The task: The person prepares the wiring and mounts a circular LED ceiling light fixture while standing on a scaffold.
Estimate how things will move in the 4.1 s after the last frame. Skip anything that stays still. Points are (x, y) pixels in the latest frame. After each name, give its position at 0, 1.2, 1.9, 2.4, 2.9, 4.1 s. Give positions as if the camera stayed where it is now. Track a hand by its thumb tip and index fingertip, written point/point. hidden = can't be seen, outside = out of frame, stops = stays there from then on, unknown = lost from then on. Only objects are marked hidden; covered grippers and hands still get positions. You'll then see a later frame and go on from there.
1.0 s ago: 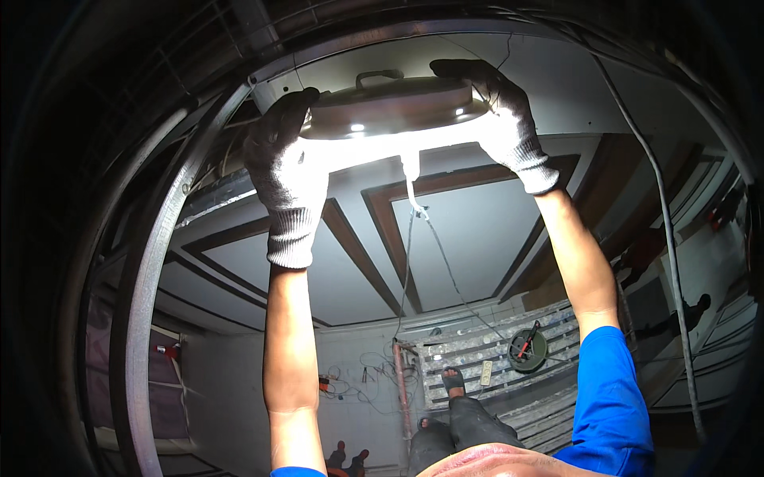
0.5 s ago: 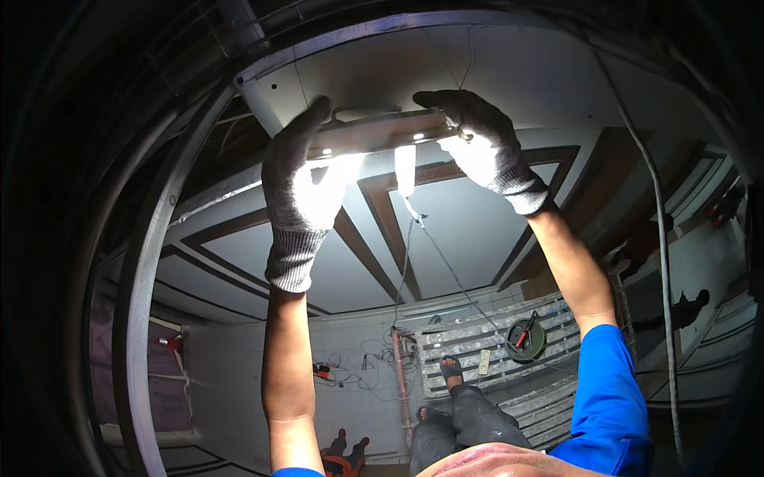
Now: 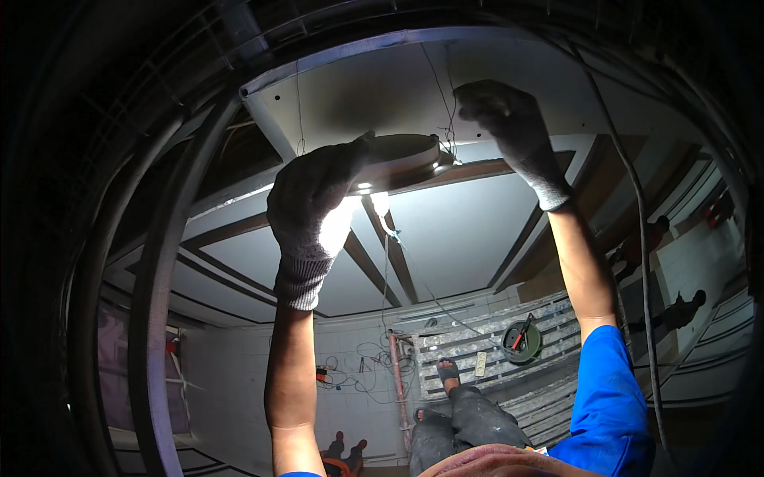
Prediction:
circular LED ceiling light fixture: (384, 162) (370, 167) (378, 172) (385, 169) (397, 167) (387, 169)
white LED driver with wires: (380, 203) (397, 214) (487, 178) (480, 191) hidden hidden
left hand: (345, 181)/(360, 147) (326, 194)/(327, 158) (358, 203)/(372, 179) (379, 213)/(389, 196) (381, 203)/(386, 173) (381, 206)/(378, 175)
right hand: (467, 105)/(459, 97) (402, 207)/(392, 203) (494, 182)/(488, 166) (489, 200)/(482, 187) (473, 195)/(460, 177) (467, 177)/(459, 156)

